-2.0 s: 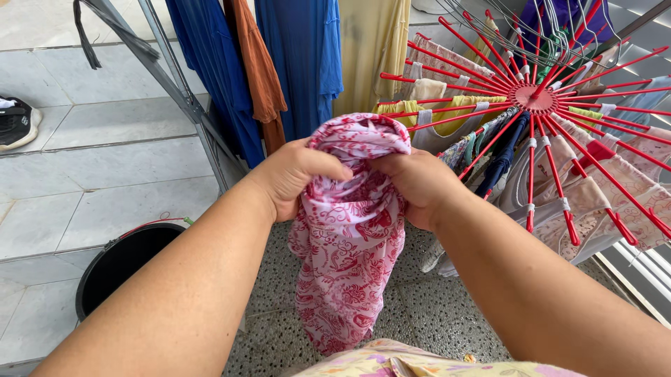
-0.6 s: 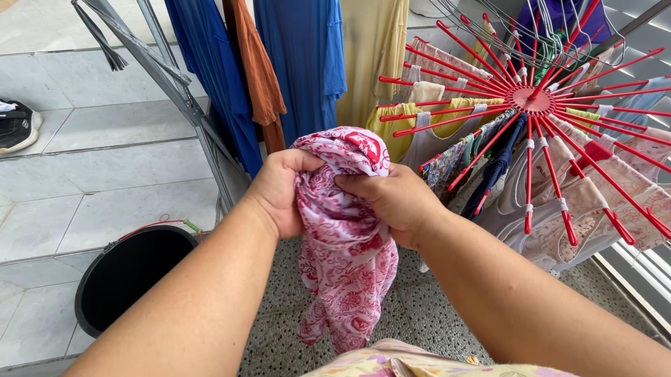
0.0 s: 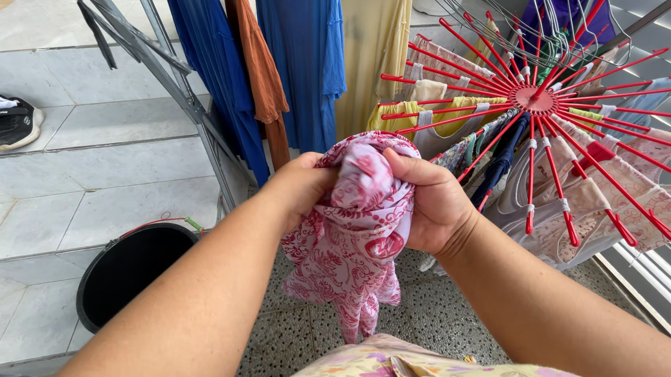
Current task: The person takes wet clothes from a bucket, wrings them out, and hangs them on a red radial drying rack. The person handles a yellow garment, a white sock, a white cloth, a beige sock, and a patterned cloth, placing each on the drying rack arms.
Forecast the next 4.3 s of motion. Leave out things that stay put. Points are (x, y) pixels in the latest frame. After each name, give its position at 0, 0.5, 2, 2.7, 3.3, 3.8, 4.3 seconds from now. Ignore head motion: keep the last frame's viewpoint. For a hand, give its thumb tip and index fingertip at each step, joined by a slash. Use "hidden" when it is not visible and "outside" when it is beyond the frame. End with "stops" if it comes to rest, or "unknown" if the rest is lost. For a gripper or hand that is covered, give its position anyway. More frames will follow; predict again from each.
red and white patterned garment: (351, 225) (368, 226) (379, 222) (438, 204) (377, 215) (350, 201) (368, 210)
left hand: (349, 166)/(348, 158) (368, 165)/(357, 138) (355, 163)/(349, 159) (223, 123)/(222, 141) (348, 160)/(341, 150) (345, 165)/(349, 97) (314, 101)/(322, 100)
right hand: (387, 151)/(352, 158) (379, 148)/(363, 148) (376, 164)/(363, 164) (503, 129)/(480, 131) (407, 103)/(395, 113) (410, 133)/(422, 122) (406, 159)/(410, 150)

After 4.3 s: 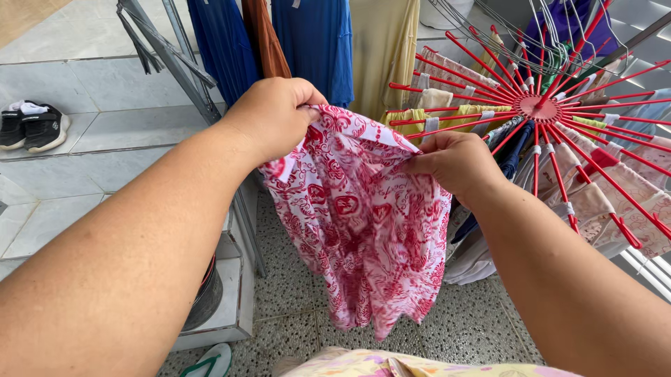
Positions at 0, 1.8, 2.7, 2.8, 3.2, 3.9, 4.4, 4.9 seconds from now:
red and white patterned garment: (367, 215) (340, 101) (406, 180) (405, 179) (411, 161) (399, 161) (367, 161) (333, 163)
left hand: (314, 110)/(322, 109) (298, 105)/(281, 103) (383, 190)/(364, 145) (380, 153)/(363, 127) (376, 222)/(379, 267) (374, 164)/(379, 139) (347, 170)/(345, 149) (287, 203)/(313, 209)
right hand: (404, 165)/(409, 157) outside (440, 116)/(409, 117) (437, 120)/(411, 119) (427, 118)/(444, 72) (416, 133)/(394, 136) (377, 139)/(363, 147) (391, 89)/(384, 112)

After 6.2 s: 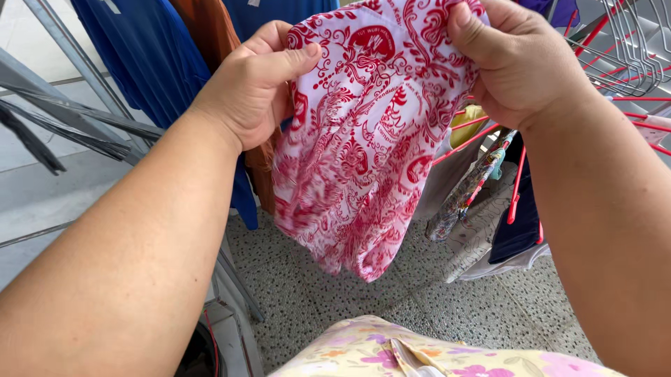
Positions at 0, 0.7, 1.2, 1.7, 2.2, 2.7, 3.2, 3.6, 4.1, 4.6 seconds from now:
red and white patterned garment: (362, 136) (342, 161) (391, 165) (463, 136) (487, 138) (487, 134) (505, 117) (501, 124) stops
bunch of wire hangers: (624, 47) (624, 47) (624, 47) (624, 47) (624, 47) (624, 47) (624, 47) outside outside outside
left hand: (316, 42)/(314, 39) (360, 54)/(356, 45) (398, 61)/(397, 57) (491, 65)/(482, 43) (489, 69)/(483, 52) (491, 70)/(489, 54) (540, 14)/(537, 8) outside/(539, 10) outside/(545, 9) outside/(535, 8)
right hand: (458, 16)/(434, 22) (382, 165)/(382, 155) (483, 131)/(482, 131) (607, 38)/(591, 42) (575, 22)/(574, 15) (569, 16)/(566, 11) (570, 11)/(570, 4) (554, 19)/(550, 12) (543, 15)/(527, 16) (570, 4)/(554, 10)

